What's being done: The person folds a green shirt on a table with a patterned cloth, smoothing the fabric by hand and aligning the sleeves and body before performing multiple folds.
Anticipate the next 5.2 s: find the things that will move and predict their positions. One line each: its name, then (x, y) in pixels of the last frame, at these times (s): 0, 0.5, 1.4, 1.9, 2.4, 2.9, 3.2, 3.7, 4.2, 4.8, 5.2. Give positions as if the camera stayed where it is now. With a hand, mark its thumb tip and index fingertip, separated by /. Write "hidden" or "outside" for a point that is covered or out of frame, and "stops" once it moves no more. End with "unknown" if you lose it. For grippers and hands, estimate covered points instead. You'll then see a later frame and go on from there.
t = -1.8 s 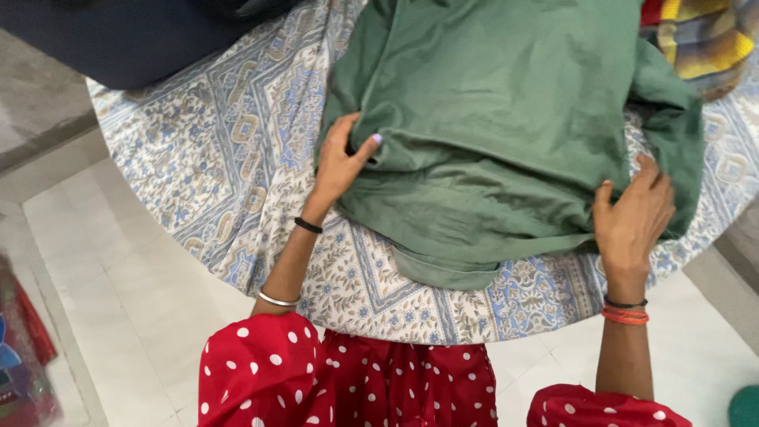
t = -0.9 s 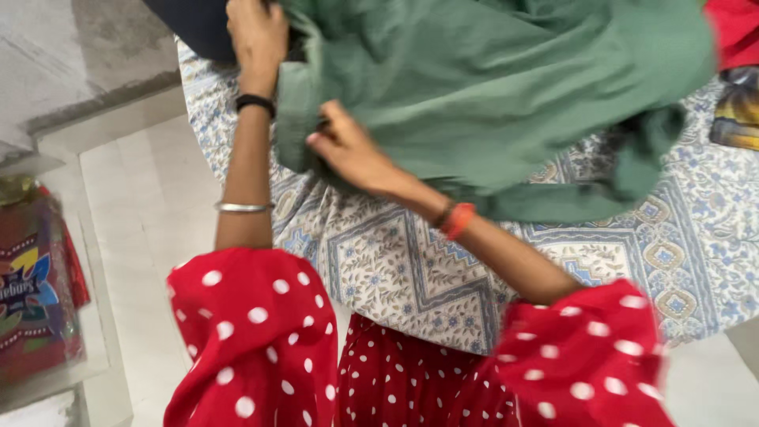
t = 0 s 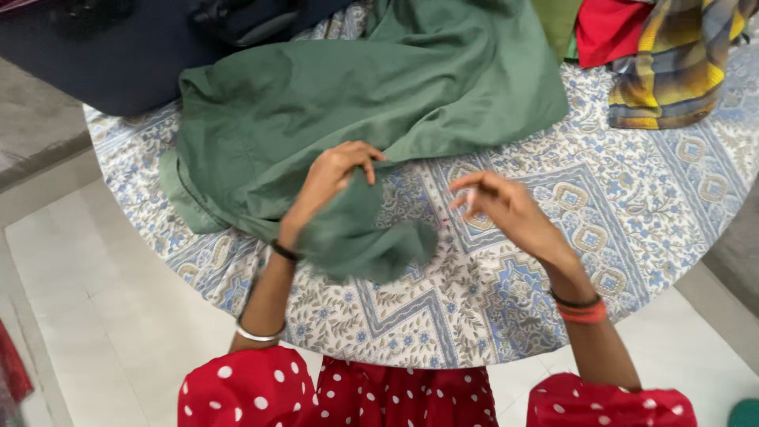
green long-sleeved shirt: (368, 107) (367, 117) (408, 197) (414, 188) (390, 194) (393, 172) (370, 145) (378, 153) (376, 157) (374, 169) (369, 166)
left hand: (355, 176)/(371, 173) (361, 207)/(366, 189) (270, 84)/(268, 82) (247, 72)/(251, 51) (271, 91)/(273, 66) (406, 123)/(385, 83) (486, 149)/(474, 103) (483, 158)/(480, 108) (534, 90)/(525, 86) (480, 91)/(488, 87) (485, 89)/(494, 84)
right hand: (472, 202)/(458, 191) (584, 78)/(574, 73) (482, 52)/(485, 35) outside/(544, 1) (496, 24)/(521, 10) (581, 129)/(607, 128) (568, 131)/(599, 122) (599, 131)/(611, 122) (545, 102)/(554, 99) (579, 77)/(586, 85) (587, 103)/(603, 105)

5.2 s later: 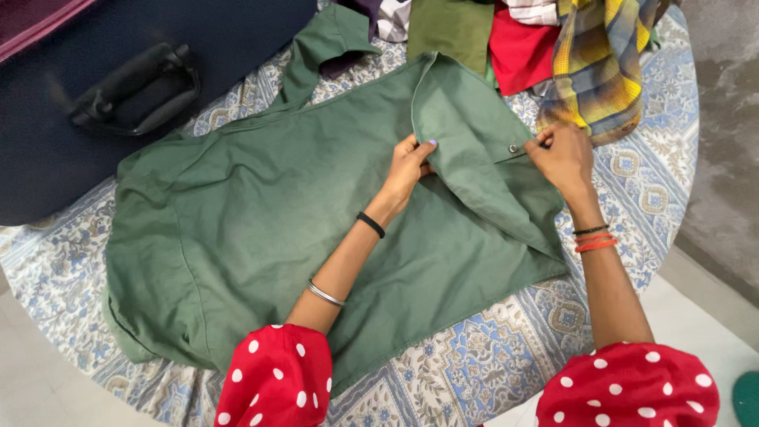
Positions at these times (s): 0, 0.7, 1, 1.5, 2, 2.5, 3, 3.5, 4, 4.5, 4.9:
green long-sleeved shirt: (332, 225) (335, 219) (329, 219) (337, 207) (355, 216) (351, 230) (327, 239) (304, 251) (280, 270) (316, 241) (320, 243)
left hand: (431, 140)/(439, 134) (485, 119)/(477, 93) (479, 125)/(473, 92) (478, 204)/(468, 161) (423, 270)/(428, 225) (215, 320)/(218, 300) (222, 382)/(204, 357) (284, 386)/(235, 366) outside/(269, 404) (275, 385)/(233, 350) (243, 398)/(223, 376)
right hand: (529, 140)/(544, 139) (547, 203)/(558, 189) (551, 243)/(562, 218) (495, 183)/(501, 152) (527, 164)/(547, 137) (412, 277)/(405, 250) (319, 404)/(278, 404) (282, 375)/(239, 370) outside/(308, 422) (302, 249)/(311, 216) (350, 365)/(339, 347)

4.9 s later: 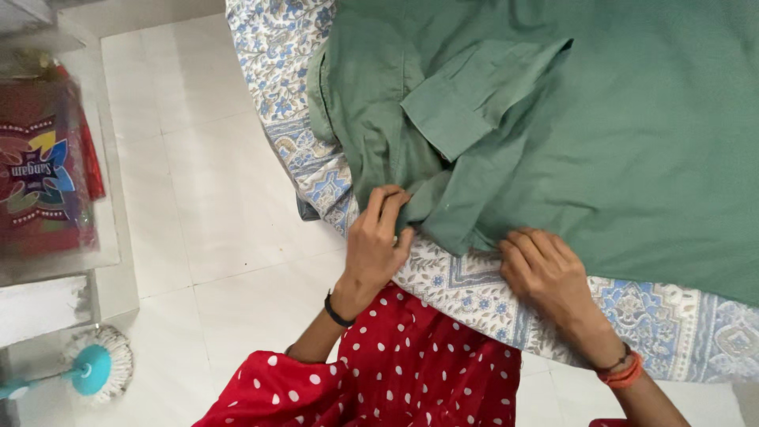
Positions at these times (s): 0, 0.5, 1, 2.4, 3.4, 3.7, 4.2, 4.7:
green long-sleeved shirt: (557, 130) (561, 137) (566, 132) (568, 111) (567, 120) (575, 126) (588, 121) (591, 120)
left hand: (406, 230)/(405, 202) (402, 263)/(389, 237) (401, 223)/(405, 202) (420, 42)/outside (550, 255)/(593, 211) (545, 273)/(586, 228) (601, 121)/(619, 66) (600, 127)/(614, 69)
right hand: (503, 262)/(506, 241) (528, 232)/(528, 208) (522, 179)/(526, 131) outside outside outside (653, 140)/(681, 91) (677, 80)/(707, 31)

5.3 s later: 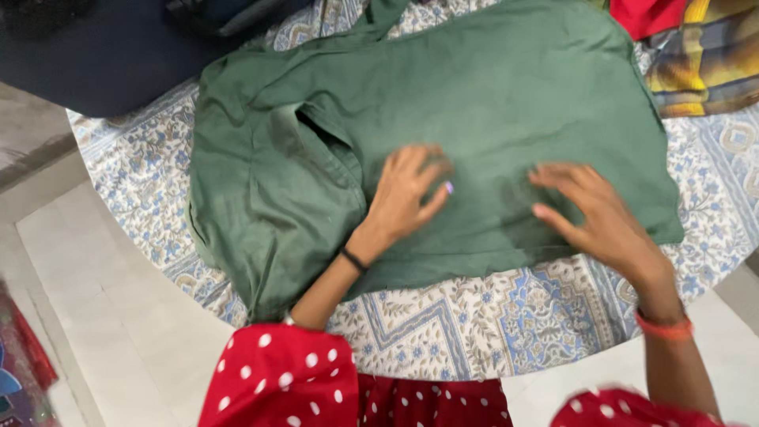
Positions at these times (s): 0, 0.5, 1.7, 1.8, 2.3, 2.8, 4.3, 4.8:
green long-sleeved shirt: (427, 154) (408, 155) (417, 139) (419, 141) (406, 138) (391, 144) (407, 144) (421, 139)
left hand: (448, 193)/(445, 172) (399, 273)/(384, 254) (457, 237)/(461, 193) (447, 242)/(453, 197) (405, 244)/(403, 216) (396, 240)/(401, 218) (316, 206)/(321, 176) (287, 196)/(307, 183)
right hand: (538, 215)/(537, 180) (661, 225)/(657, 221) (475, 197)/(491, 151) (522, 178)/(547, 132) (341, 164)/(347, 128) (312, 90)/(310, 86) (545, 74)/(522, 48) (636, 139)/(616, 111)

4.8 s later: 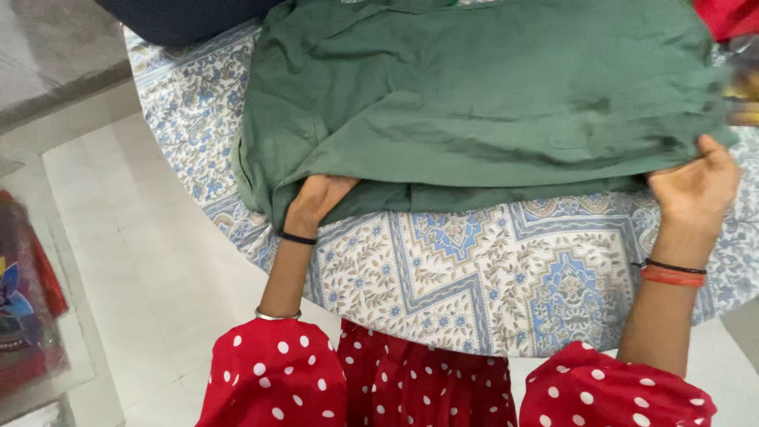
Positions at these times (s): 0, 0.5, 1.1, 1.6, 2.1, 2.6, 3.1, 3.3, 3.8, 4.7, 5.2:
green long-sleeved shirt: (480, 107) (479, 105) (485, 104) (490, 100) (477, 95) (448, 106) (458, 105) stops
left hand: (334, 149)/(355, 140) (300, 159)/(332, 139) (340, 178)/(344, 160) (440, 207)/(382, 180) (605, 165)/(591, 118) (696, 92)/(711, 85) (692, 114)/(709, 107) (690, 117)/(700, 110) (693, 111)/(698, 104) (677, 117)/(678, 115) (680, 131)/(686, 119)
right hand: (714, 130)/(696, 99) (709, 146)/(710, 130) (694, 128)/(717, 126) (699, 144)/outside (712, 116)/(727, 94) (707, 120)/(725, 118) (703, 126)/(714, 119) (706, 124)/(720, 118) (703, 123)/(711, 120) (691, 122)/(708, 112) (692, 133)/(699, 125)

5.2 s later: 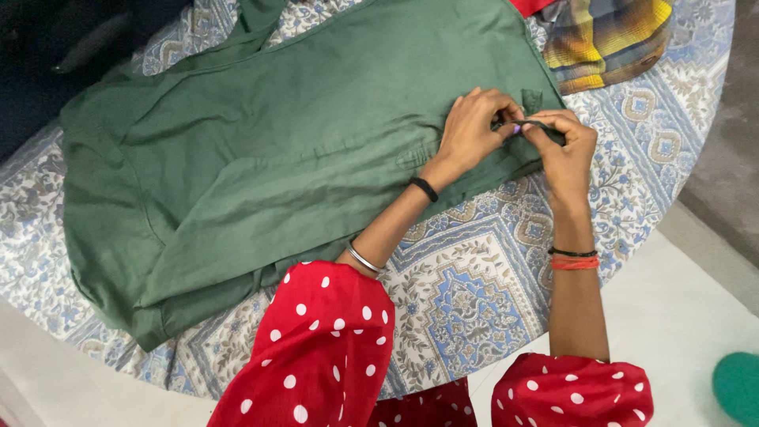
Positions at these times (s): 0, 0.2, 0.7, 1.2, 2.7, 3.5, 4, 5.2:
left hand: (516, 130)/(517, 118) (512, 128)/(517, 117) (514, 126)/(516, 119) (518, 123)/(513, 116) (518, 127)/(513, 106) (508, 121)/(514, 100) (506, 129)/(518, 118) (503, 132)/(522, 114)
right hand: (526, 129)/(529, 121) (528, 133)/(529, 122) (536, 129)/(534, 120) (534, 126)/(534, 117) (531, 119)/(533, 116) (536, 111)/(554, 96) (537, 118)/(547, 115) (571, 122)/(569, 104)

